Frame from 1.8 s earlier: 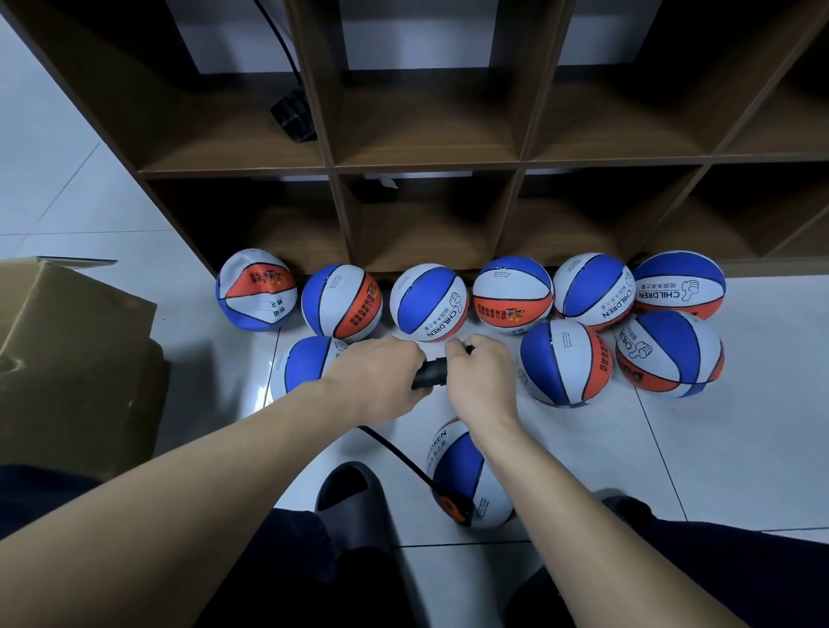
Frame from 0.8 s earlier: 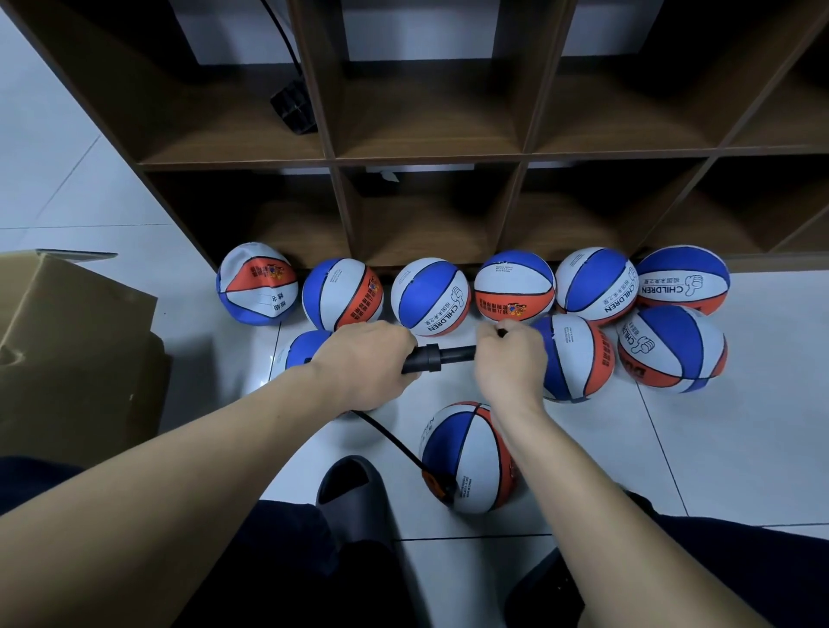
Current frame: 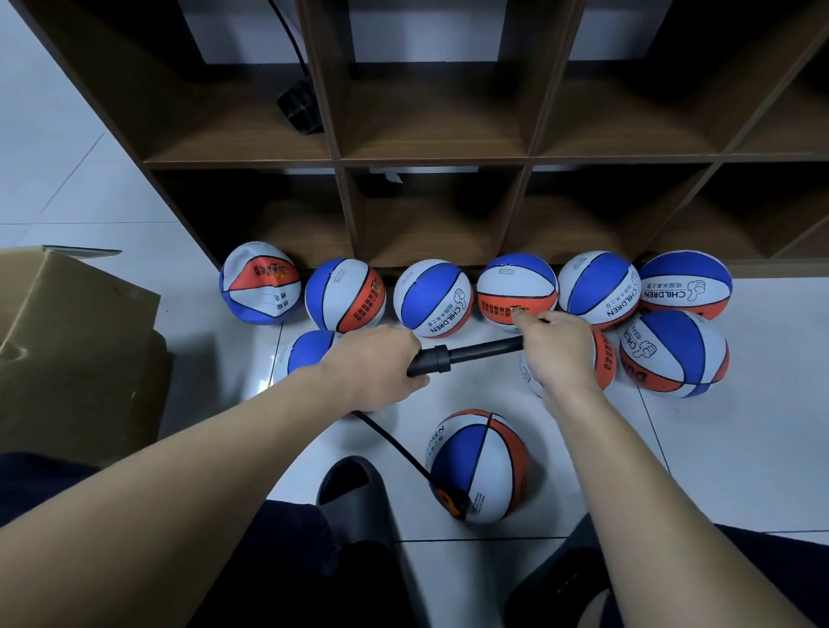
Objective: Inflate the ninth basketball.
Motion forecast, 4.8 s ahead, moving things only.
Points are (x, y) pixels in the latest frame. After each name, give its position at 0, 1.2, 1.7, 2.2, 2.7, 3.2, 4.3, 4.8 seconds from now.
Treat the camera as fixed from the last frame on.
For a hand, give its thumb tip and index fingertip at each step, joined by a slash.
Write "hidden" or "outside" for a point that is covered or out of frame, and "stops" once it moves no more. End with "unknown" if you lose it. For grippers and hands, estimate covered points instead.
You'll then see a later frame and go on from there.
right hand: (517, 316)/(535, 339) (484, 316)/(500, 345) (509, 329)/(513, 353) (458, 324)/(459, 353) (518, 315)/(539, 338) (487, 328)/(487, 355) (514, 318)/(528, 343) (464, 312)/(458, 348)

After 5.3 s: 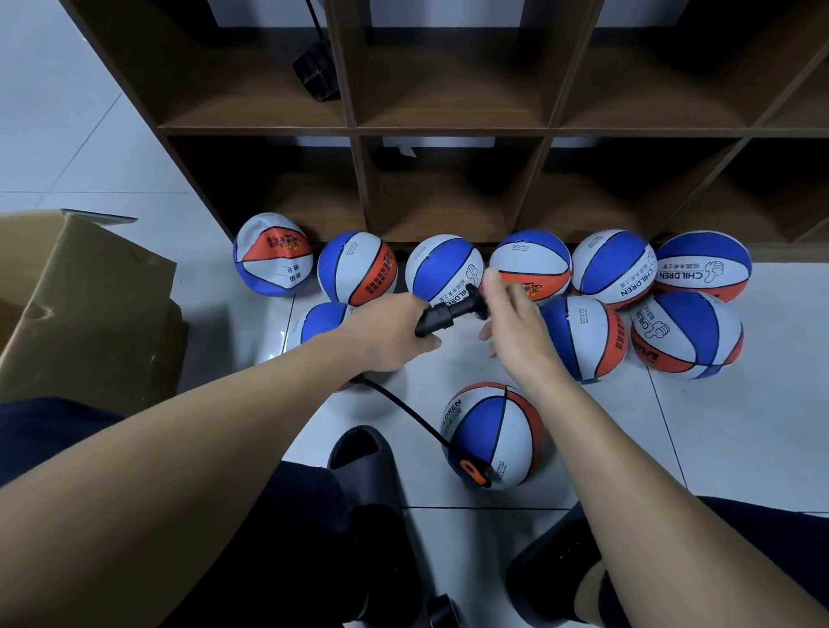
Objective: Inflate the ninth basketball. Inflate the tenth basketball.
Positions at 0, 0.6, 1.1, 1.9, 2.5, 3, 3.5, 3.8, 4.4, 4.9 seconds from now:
black hand pump with hose: (430, 320) (385, 307) (415, 331) (452, 349) (426, 323) (350, 267) (338, 258) (259, 235) (188, 243) (185, 226)
blue, white and orange basketball: (492, 435) (480, 404) (473, 381) (478, 379) (478, 378) (487, 345) (481, 333) (487, 328) stops
deflated blue, white and orange basketball: (273, 254) (273, 254) (273, 254) (273, 254) (273, 254) (273, 254) (273, 254) (273, 254) (269, 253) (264, 283)
left hand: (437, 340)/(417, 334) (384, 324)/(369, 321) (435, 352)/(415, 354) (455, 366)/(446, 364) (432, 340)/(430, 333) (359, 296)/(335, 288) (348, 289)/(325, 279) (272, 269)/(249, 258) (206, 270)/(192, 267) (205, 251)/(190, 252)
right hand: (487, 273)/(478, 303) (487, 408)/(476, 374) (476, 369)/(477, 345) (443, 395)/(467, 332) (444, 403)/(474, 333) (463, 382)/(475, 304) (468, 349)/(481, 295) (400, 285)/(410, 253) (261, 236)/(274, 203) (236, 279)/(260, 247)

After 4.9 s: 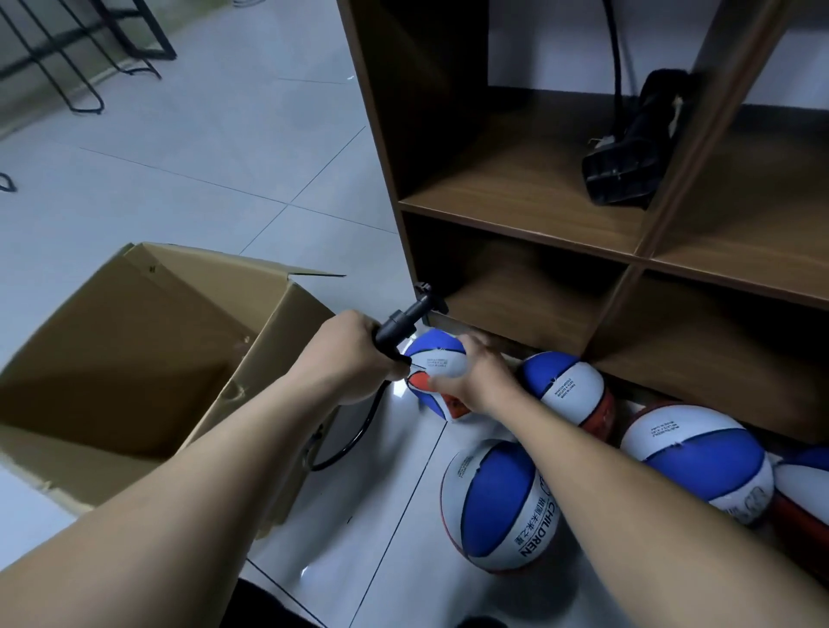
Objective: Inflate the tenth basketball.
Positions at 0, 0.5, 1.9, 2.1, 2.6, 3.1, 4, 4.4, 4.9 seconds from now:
black hand pump with hose: (391, 333) (441, 295) outside outside outside outside outside outside outside
deflated blue, white and orange basketball: (439, 374) (527, 404) outside outside outside outside outside outside hidden
left hand: (403, 369)/(386, 363) (472, 338)/(458, 335) outside outside outside outside outside outside outside
right hand: (417, 381)/(452, 341) (506, 396)/(559, 378) outside outside outside outside outside outside outside

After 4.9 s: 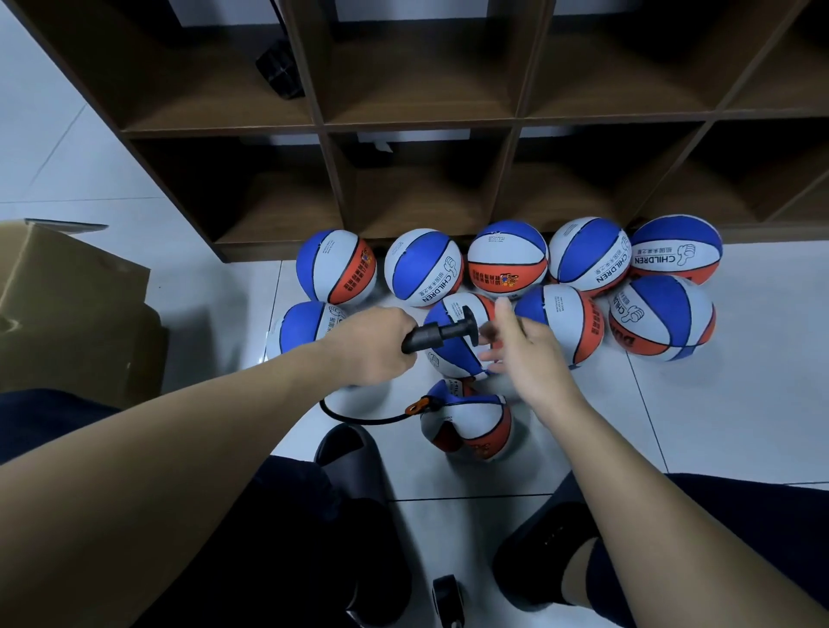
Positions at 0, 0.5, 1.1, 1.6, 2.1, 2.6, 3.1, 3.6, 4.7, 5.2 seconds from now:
black hand pump with hose: (420, 338) (432, 351) (440, 348) (443, 347) (446, 341) (451, 341) (448, 335) (452, 333) (448, 336) (441, 330)
left hand: (407, 349)/(404, 354) (436, 360)/(416, 358) (443, 354)/(419, 356) (441, 357)/(417, 355) (441, 345)/(420, 349) (449, 347)/(427, 350) (444, 340)/(424, 344) (452, 340)/(431, 342) (447, 341)/(431, 344) (434, 335)/(416, 340)
right hand: (499, 300)/(481, 335) (470, 318)/(479, 352) (500, 305)/(516, 346) (507, 314)/(524, 346) (503, 318)/(519, 342) (501, 312)/(516, 335) (509, 313)/(523, 333) (502, 309)/(516, 330) (484, 311)/(496, 333) (524, 308)/(541, 326)

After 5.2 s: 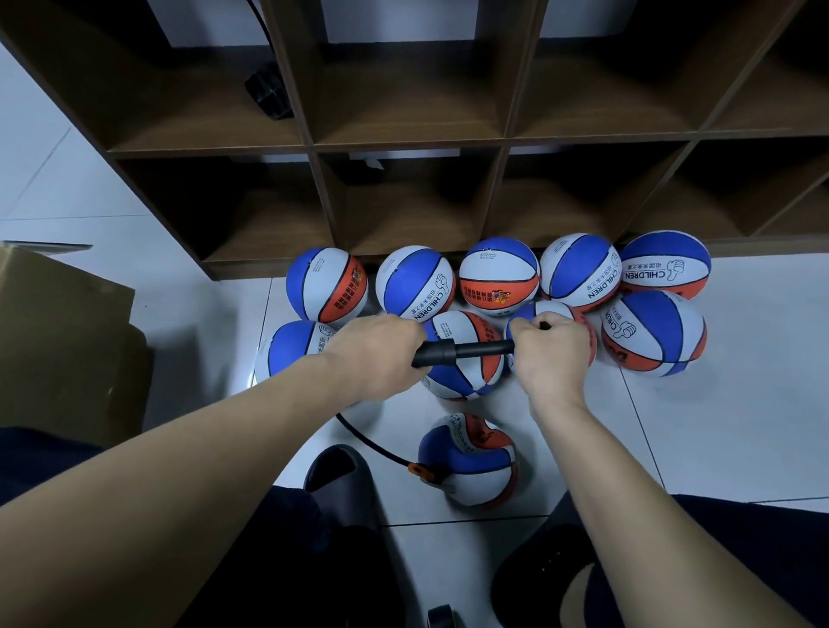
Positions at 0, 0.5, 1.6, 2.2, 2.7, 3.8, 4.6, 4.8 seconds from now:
left hand: (425, 357)/(407, 362) (441, 362)/(421, 367) (440, 366)/(421, 370) (421, 365)/(401, 363) (442, 367)/(421, 370) (440, 365)/(420, 368) (431, 359)/(406, 360) (439, 365)/(415, 367)
right hand: (517, 329)/(533, 347) (475, 335)/(488, 358) (477, 337)/(489, 359) (535, 339)/(556, 351) (481, 345)/(493, 364) (489, 339)/(502, 362) (536, 333)/(550, 350) (508, 336)/(519, 360)

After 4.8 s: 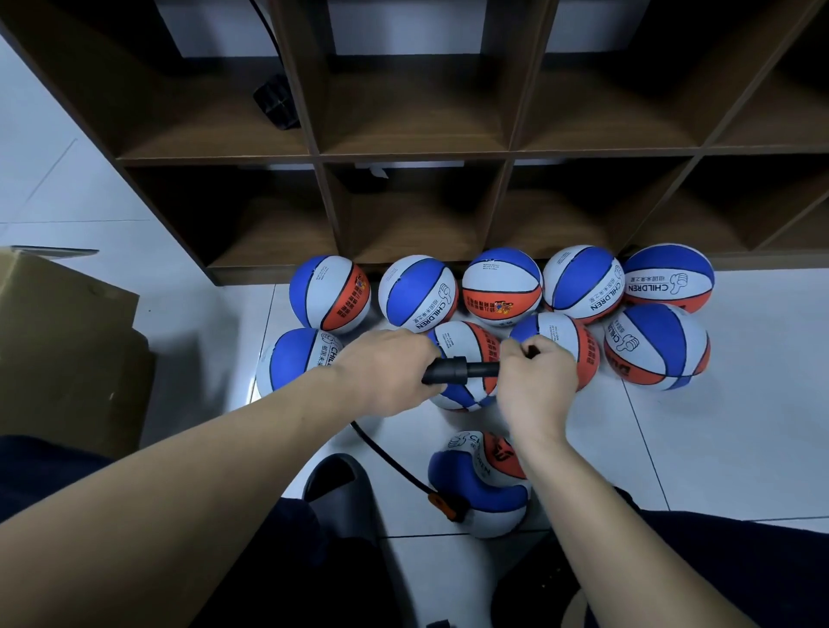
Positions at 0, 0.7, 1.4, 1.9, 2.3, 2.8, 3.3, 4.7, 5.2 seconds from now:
black hand pump with hose: (442, 370) (444, 368) (444, 368) (437, 360) (435, 364) (442, 372) (429, 358) (437, 365) (444, 372)
left hand: (440, 377)/(417, 379) (443, 385)/(422, 382) (449, 374)/(428, 373) (435, 373)/(413, 369) (429, 368)/(405, 371) (443, 377)/(421, 379) (424, 368)/(401, 367) (434, 373)/(411, 372) (449, 381)/(426, 381)
right hand: (511, 349)/(522, 374) (524, 327)/(531, 358) (490, 335)/(499, 368) (518, 329)/(530, 358) (518, 340)/(533, 363) (480, 344)/(492, 369) (544, 341)/(558, 359) (524, 340)/(542, 360) (481, 342)/(492, 369)

